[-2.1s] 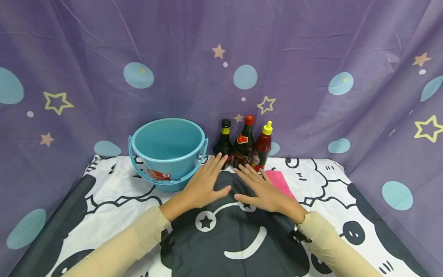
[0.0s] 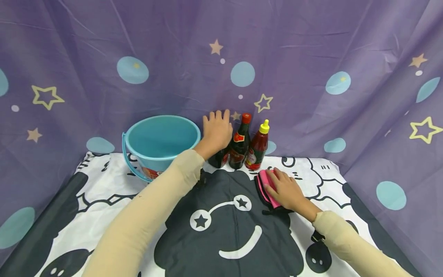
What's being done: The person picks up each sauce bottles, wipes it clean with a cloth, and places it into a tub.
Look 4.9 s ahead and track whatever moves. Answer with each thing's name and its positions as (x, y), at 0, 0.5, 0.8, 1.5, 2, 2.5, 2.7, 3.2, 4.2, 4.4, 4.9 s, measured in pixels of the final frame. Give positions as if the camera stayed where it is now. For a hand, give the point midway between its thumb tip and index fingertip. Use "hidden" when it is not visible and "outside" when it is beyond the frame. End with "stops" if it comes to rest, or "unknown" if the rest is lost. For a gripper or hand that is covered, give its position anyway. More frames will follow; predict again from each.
dark sauce bottle with black cap and yellow neck band: (220, 152) (219, 152) (219, 151) (217, 152) (217, 155) (216, 161) stops
pink cloth with black trim: (271, 190) (268, 189) (268, 189) (267, 188) (266, 187) (265, 186) stops
left hand: (225, 117) (221, 122) (221, 121) (220, 122) (219, 125) (220, 134) (220, 135) (220, 135) (223, 139) stops
right hand: (260, 178) (259, 178) (259, 179) (259, 179) (259, 178) (260, 175) (260, 175) (257, 178) (252, 181) (251, 182) (255, 179)

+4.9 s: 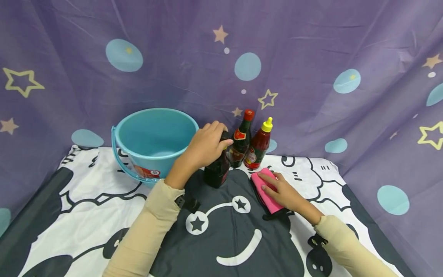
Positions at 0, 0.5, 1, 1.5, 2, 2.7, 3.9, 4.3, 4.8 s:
pink cloth with black trim: (268, 192) (267, 191) (269, 187) (274, 160) (264, 148) (250, 157) (247, 161) stops
right hand: (255, 180) (253, 182) (254, 178) (260, 148) (261, 135) (240, 146) (237, 152) (234, 155) (236, 157)

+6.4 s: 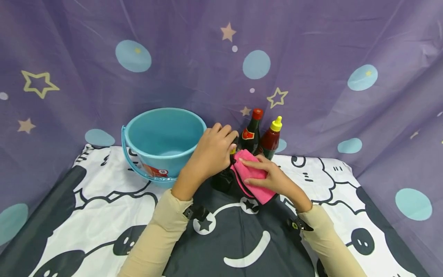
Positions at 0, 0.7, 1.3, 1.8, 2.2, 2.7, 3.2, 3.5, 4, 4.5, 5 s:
pink cloth with black trim: (253, 177) (255, 179) (257, 186) (256, 190) (256, 189) (255, 189) (262, 179) (267, 166) (254, 168) (248, 169) (247, 170)
right hand: (239, 172) (241, 174) (240, 183) (238, 188) (239, 189) (240, 192) (244, 177) (256, 153) (246, 157) (238, 158) (239, 161)

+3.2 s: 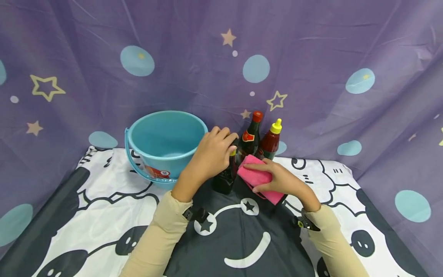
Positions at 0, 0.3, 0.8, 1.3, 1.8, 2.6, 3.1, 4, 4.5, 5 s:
pink cloth with black trim: (262, 180) (267, 167) (254, 170) (248, 170) (247, 171) (246, 171) (247, 175) (250, 179) (252, 183) (255, 187)
right hand: (244, 178) (256, 155) (246, 159) (238, 160) (240, 162) (237, 166) (237, 168) (238, 175) (240, 180) (242, 184)

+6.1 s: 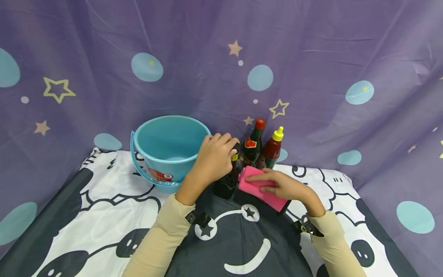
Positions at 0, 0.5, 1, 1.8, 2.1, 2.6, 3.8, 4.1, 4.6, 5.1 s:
pink cloth with black trim: (263, 189) (265, 166) (251, 168) (251, 169) (251, 173) (252, 181) (254, 186) (255, 191) (257, 198) (256, 199)
right hand: (249, 186) (257, 160) (242, 161) (245, 164) (243, 168) (242, 176) (242, 183) (243, 187) (244, 194) (243, 196)

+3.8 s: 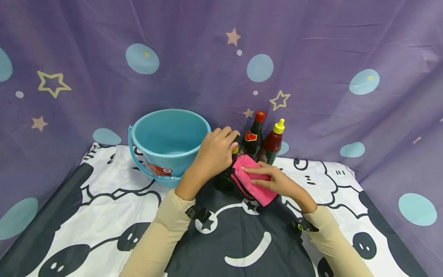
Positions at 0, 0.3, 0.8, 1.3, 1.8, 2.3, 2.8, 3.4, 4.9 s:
pink cloth with black trim: (254, 181) (256, 185) (257, 192) (257, 193) (257, 194) (258, 194) (264, 189) (261, 162) (251, 167)
right hand: (243, 177) (244, 181) (244, 188) (243, 190) (243, 192) (244, 192) (250, 184) (253, 156) (241, 162)

